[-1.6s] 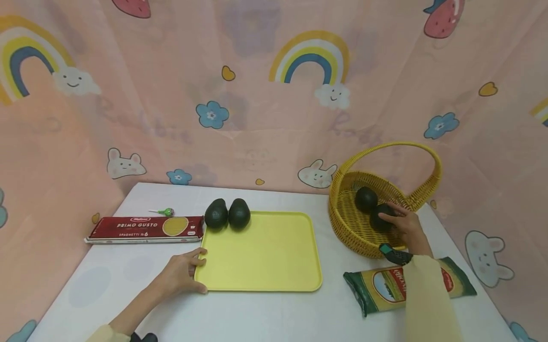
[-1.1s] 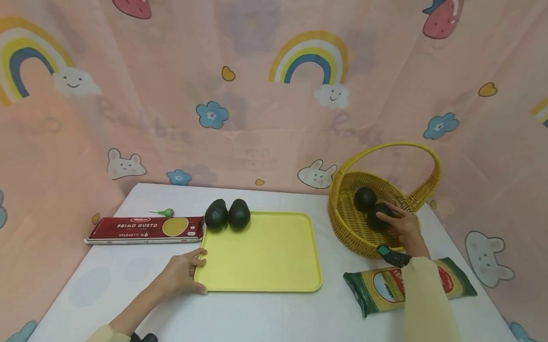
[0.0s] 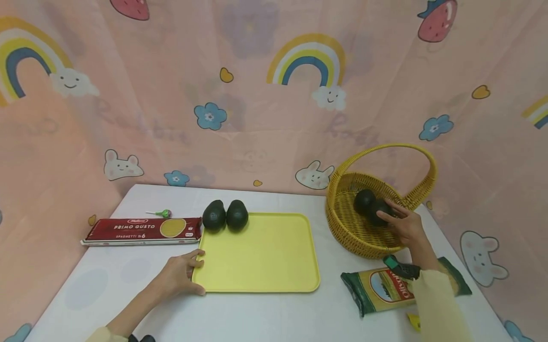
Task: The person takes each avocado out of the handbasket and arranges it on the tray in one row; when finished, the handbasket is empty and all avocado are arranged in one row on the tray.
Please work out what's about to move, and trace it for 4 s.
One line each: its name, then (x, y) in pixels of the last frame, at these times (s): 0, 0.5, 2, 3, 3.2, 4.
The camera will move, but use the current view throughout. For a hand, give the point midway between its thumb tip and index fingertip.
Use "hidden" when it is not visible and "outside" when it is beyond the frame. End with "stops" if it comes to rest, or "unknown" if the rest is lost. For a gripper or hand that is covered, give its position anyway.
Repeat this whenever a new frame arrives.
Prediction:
dark green avocado: (379, 213) (376, 211) (346, 212) (290, 225) (283, 225) (265, 217)
right hand: (386, 204) (385, 206) (357, 210) (301, 223) (294, 223) (275, 213)

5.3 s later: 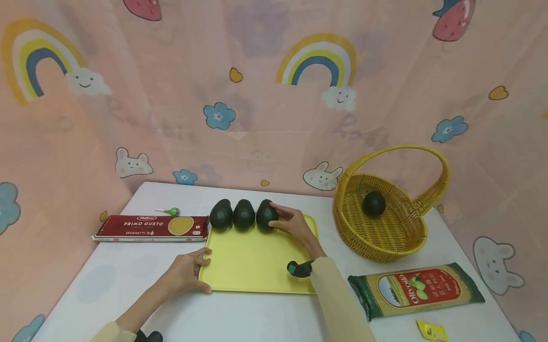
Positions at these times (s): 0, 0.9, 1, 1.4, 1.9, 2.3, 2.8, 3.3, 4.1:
right hand: (277, 212) (278, 212) (279, 212) (288, 213) (315, 213) (353, 209) (386, 207) (394, 198) (384, 195)

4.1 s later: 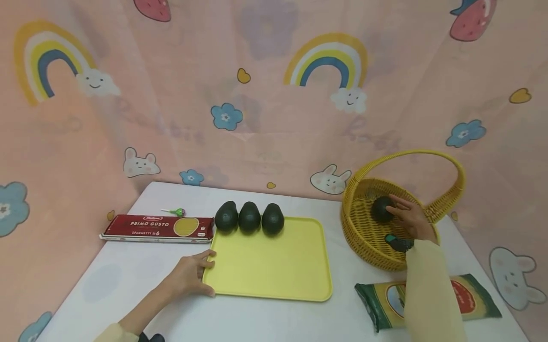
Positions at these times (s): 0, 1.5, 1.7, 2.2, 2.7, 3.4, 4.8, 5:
dark green avocado: (383, 210) (385, 213) (383, 212) (378, 214) (378, 220) (375, 219) (347, 222) (340, 224)
right hand: (394, 201) (395, 205) (394, 204) (389, 209) (390, 213) (387, 214) (361, 222) (354, 223)

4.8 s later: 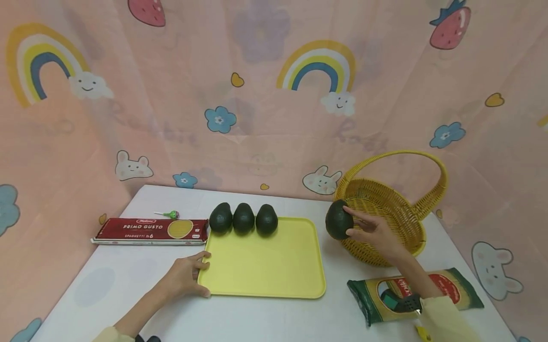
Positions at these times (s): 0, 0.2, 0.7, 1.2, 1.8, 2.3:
dark green avocado: (339, 219) (332, 221) (319, 229) (306, 233) (297, 224) hidden
right hand: (352, 219) (345, 221) (331, 228) (317, 228) (307, 219) unknown

